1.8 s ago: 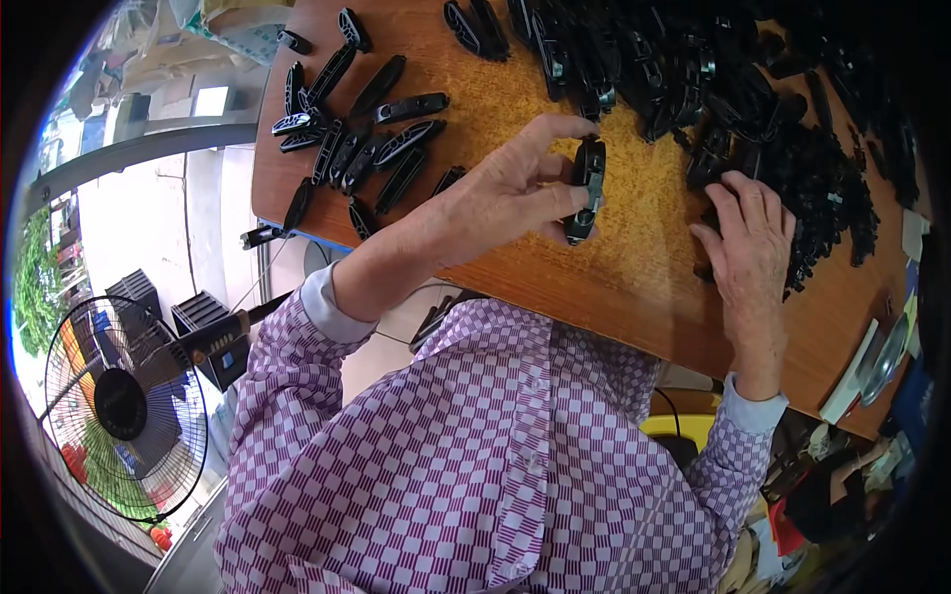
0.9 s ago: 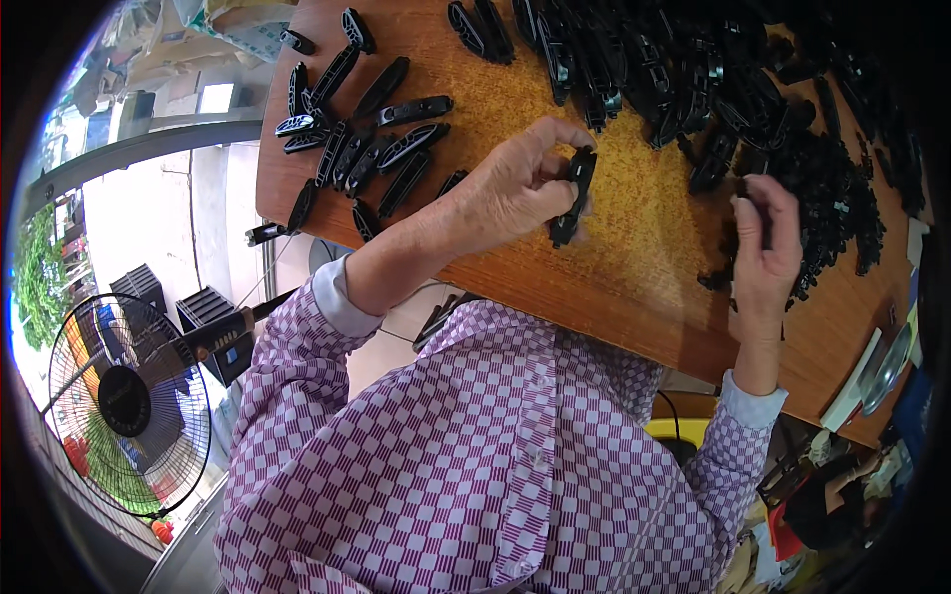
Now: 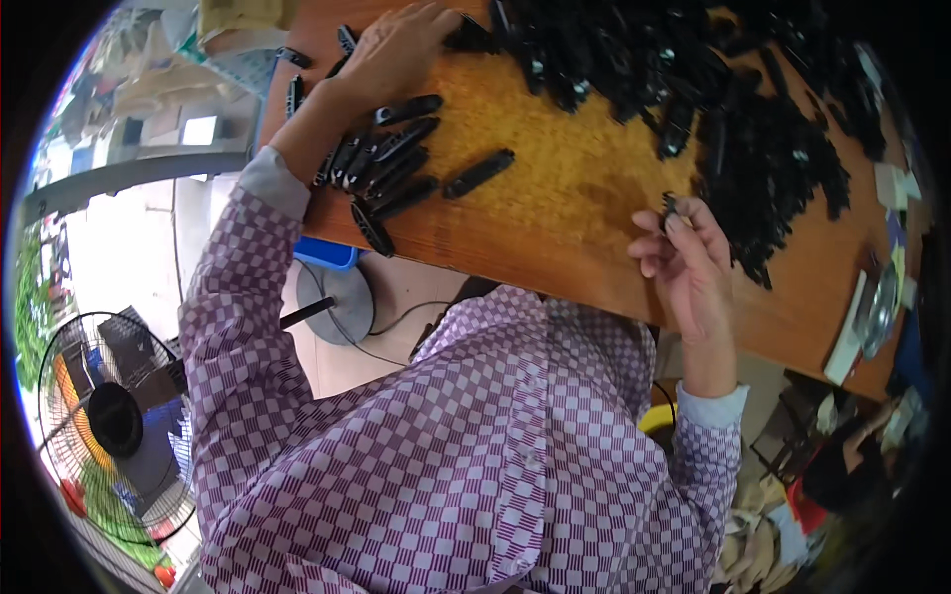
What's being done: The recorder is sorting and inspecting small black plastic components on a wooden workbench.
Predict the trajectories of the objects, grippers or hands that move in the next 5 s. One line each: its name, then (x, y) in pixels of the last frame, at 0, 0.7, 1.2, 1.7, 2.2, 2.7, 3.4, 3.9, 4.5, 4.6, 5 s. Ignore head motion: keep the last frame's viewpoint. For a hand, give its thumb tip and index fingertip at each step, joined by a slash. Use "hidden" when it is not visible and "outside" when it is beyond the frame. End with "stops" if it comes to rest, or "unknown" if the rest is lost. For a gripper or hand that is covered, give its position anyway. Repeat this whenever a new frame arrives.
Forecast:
black oblong plastic housing: (458, 36) (597, 184) (621, 206) (622, 219) (626, 251) (551, 161) (439, 60) stops
black oblong plastic housing: (480, 33) (480, 33) (480, 33) (480, 33) (480, 33) (480, 33) (550, 103) (630, 232) (617, 247) (624, 232) (639, 240)
small black plastic insert: (669, 206) (640, 215) hidden hidden hidden hidden hidden hidden hidden hidden hidden
small black plastic insert: hidden hidden hidden hidden hidden (705, 231) (691, 230) (638, 250) hidden hidden hidden
left hand: (437, 44)/(449, 19) (602, 217)/(597, 155) (617, 241)/(613, 175) (616, 257)/(620, 193) (617, 266)/(649, 226) (472, 66)/(481, 42) (546, 117)/(556, 88) (618, 242)/(638, 216) (616, 267)/(629, 239) (618, 266)/(630, 228) (632, 272)/(658, 206)
right hand: (675, 217)/(674, 209) (646, 228)/(645, 216) (639, 228)/(636, 222) (623, 240)/(627, 202) (639, 265)/(646, 238) (706, 238)/(715, 229) (694, 238)/(691, 223) (657, 261)/(654, 255) (637, 261)/(645, 236) (635, 251)/(649, 216) (634, 255)/(637, 221)

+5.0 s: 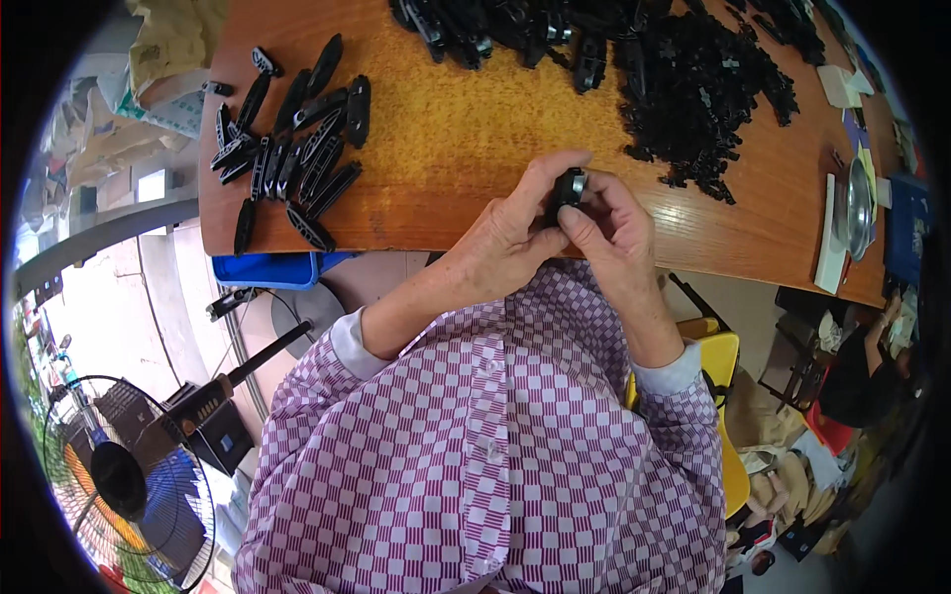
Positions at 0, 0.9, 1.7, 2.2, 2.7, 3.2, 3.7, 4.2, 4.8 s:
black oblong plastic housing: (566, 195) hidden (539, 168) (540, 181) (542, 195) (487, 163) (435, 136) (390, 116) (390, 116)
black oblong plastic housing: (590, 62) hidden (570, 161) (558, 207) (574, 177) (527, 159) (446, 152) (379, 152) (379, 152)
black oblong plastic housing: hidden hidden hidden hidden hidden hidden hidden (433, 47) (459, 75)
small black plastic insert: hidden (663, 152) (595, 176) hidden hidden hidden hidden hidden hidden
small black plastic insert: hidden hidden hidden hidden hidden hidden hidden (645, 82) (578, 138)
left hand: (567, 231)/(579, 153) (607, 108)/(590, 85) (575, 197)/(567, 146) (574, 223)/(573, 161) (577, 207)/(574, 139) (539, 183)/(552, 137) (402, 140)/(414, 129) (409, 32)/(431, 16) (484, 110)/(450, 78)
right hand: (563, 213)/(561, 175) (669, 155)/(667, 150) (608, 181)/(609, 170) (595, 210)/(596, 199) (581, 191)/(585, 145) (584, 160)/(587, 134) (615, 93)/(619, 80) (660, 85)/(651, 69) (583, 144)/(582, 140)

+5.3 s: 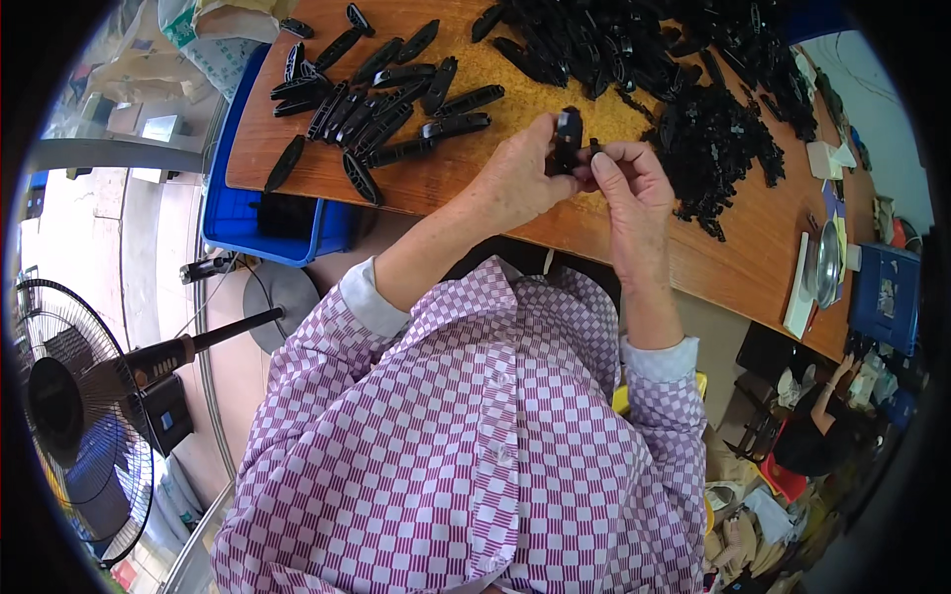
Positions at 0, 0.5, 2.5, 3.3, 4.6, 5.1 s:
black oblong plastic housing: (565, 143) (588, 175) (484, 187) stops
black oblong plastic housing: hidden hidden (526, 67) (571, 127) (594, 148) (545, 206)
small black plastic insert: hidden hidden (667, 116) (599, 140) hidden hidden
left hand: (580, 184)/(567, 136) (583, 207)/(590, 153) (515, 74)/(522, 60) (565, 130)/(580, 112) (591, 177)/(610, 126) (520, 82)/(524, 72)
right hand: (598, 159)/(597, 153) (608, 192)/(610, 182) (681, 111)/(671, 103) (610, 146)/(607, 139) (613, 148)/(610, 131) (629, 111)/(635, 102)

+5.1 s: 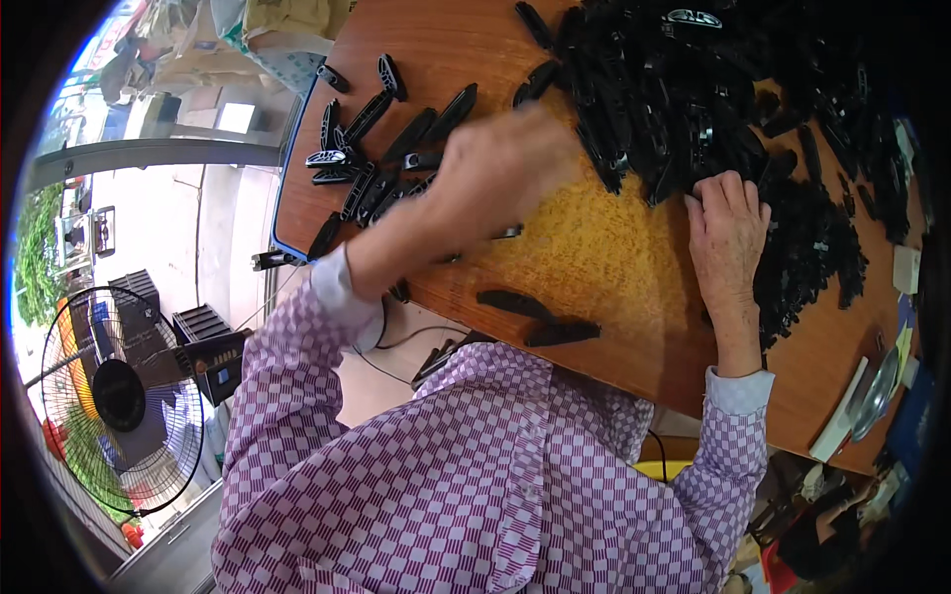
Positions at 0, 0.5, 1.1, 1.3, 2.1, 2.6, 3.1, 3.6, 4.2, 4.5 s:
black oblong plastic housing: (535, 83) (507, 74) (593, 269) (619, 293) (615, 344) (624, 329) (637, 292) (651, 293) (700, 310) (713, 239)
small black plastic insert: hidden (699, 195) (691, 257) (676, 281) hidden hidden hidden hidden hidden hidden
left hand: (558, 174)/(565, 160) (500, 74)/(498, 60) (583, 260)/(596, 250) (605, 281)/(617, 272) (619, 331)/(631, 318) (611, 358)/(626, 320) (622, 322)/(637, 247) (634, 329)/(658, 258) (678, 329)/(722, 287) (716, 258)/(728, 246)
right hand: (695, 200)/(703, 191) (704, 198)/(711, 189) (704, 275)/(704, 248) (691, 302)/(691, 277) (636, 367)/(640, 359) (631, 340)/(646, 325) (639, 314)/(649, 308) (652, 312)/(663, 293) (682, 321)/(698, 288) (772, 297)/(781, 280)

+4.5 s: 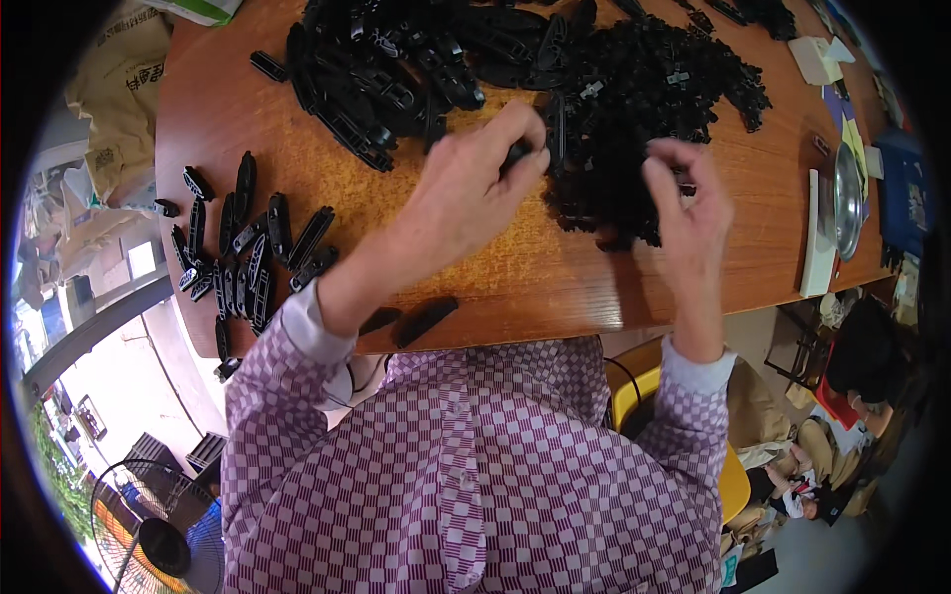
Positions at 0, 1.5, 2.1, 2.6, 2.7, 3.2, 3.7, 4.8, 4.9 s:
black oblong plastic housing: (377, 319) (377, 319) (377, 319) (377, 319) (354, 312) hidden hidden hidden hidden
black oblong plastic housing: (425, 321) (425, 321) (425, 321) (425, 321) (377, 297) hidden hidden hidden hidden
black oblong plastic housing: (517, 153) (397, 266) (463, 286) hidden hidden hidden hidden hidden hidden
black oblong plastic housing: (557, 131) (440, 255) (485, 262) (516, 286) (460, 268) hidden hidden hidden hidden
black oblong plastic housing: hidden hidden hidden hidden hidden hidden (370, 141) (466, 351) (468, 355)
small black plastic insert: hidden hidden hidden hidden hidden hidden (513, 143) (463, 342) (464, 347)
left hand: (539, 168)/(546, 148) (425, 263)/(433, 243) (496, 299)/(472, 231) (522, 304)/(523, 252) (475, 277)/(463, 235) (274, 178)/(255, 157) (344, 139)/(360, 116) (451, 302)/(491, 306) (457, 308)/(497, 314)
right hand: (643, 171)/(645, 147) (464, 273)/(466, 266) (480, 291)/(480, 241) (540, 297)/(540, 267) (557, 273)/(561, 246) (521, 111)/(528, 98) (541, 156)/(538, 145) (487, 337)/(469, 344) (488, 343)/(472, 351)

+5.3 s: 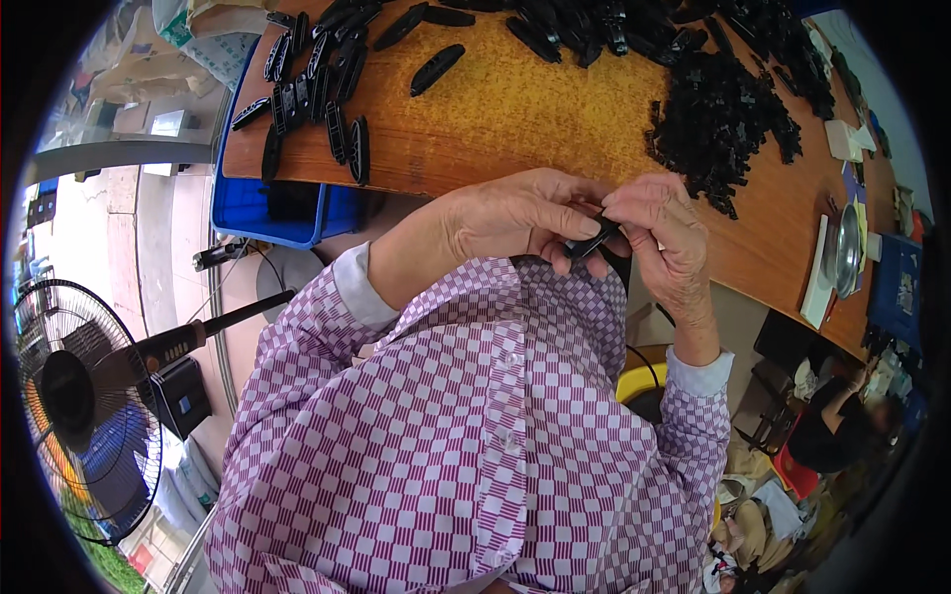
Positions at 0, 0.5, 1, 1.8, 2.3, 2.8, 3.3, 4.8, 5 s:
black oblong plastic housing: (591, 238) (606, 172) (596, 127) (565, 169) (540, 202) (543, 242) (527, 237) (399, 122) (399, 122)
black oblong plastic housing: (533, 39) (533, 39) (533, 39) (544, 57) (606, 166) (600, 229) (593, 227) (477, 97) (477, 97)
small black plastic insert: hidden hidden hidden (666, 134) (657, 186) (620, 210) hidden hidden hidden
left hand: (602, 215)/(623, 218) (597, 213)/(611, 137) (599, 161)/(619, 123) (535, 71)/(535, 55) (592, 151)/(600, 152) (598, 197)/(618, 203) (604, 215)/(616, 218) (472, 26)/(482, 14) (468, 19)/(474, 0)
right hand: (621, 216)/(614, 209) (597, 192)/(601, 160) (626, 153)/(627, 131) (676, 146)/(679, 130) (673, 204)/(675, 198) (638, 214)/(635, 209) (631, 222)/(623, 210) (662, 158)/(668, 146) (677, 171)/(681, 159)

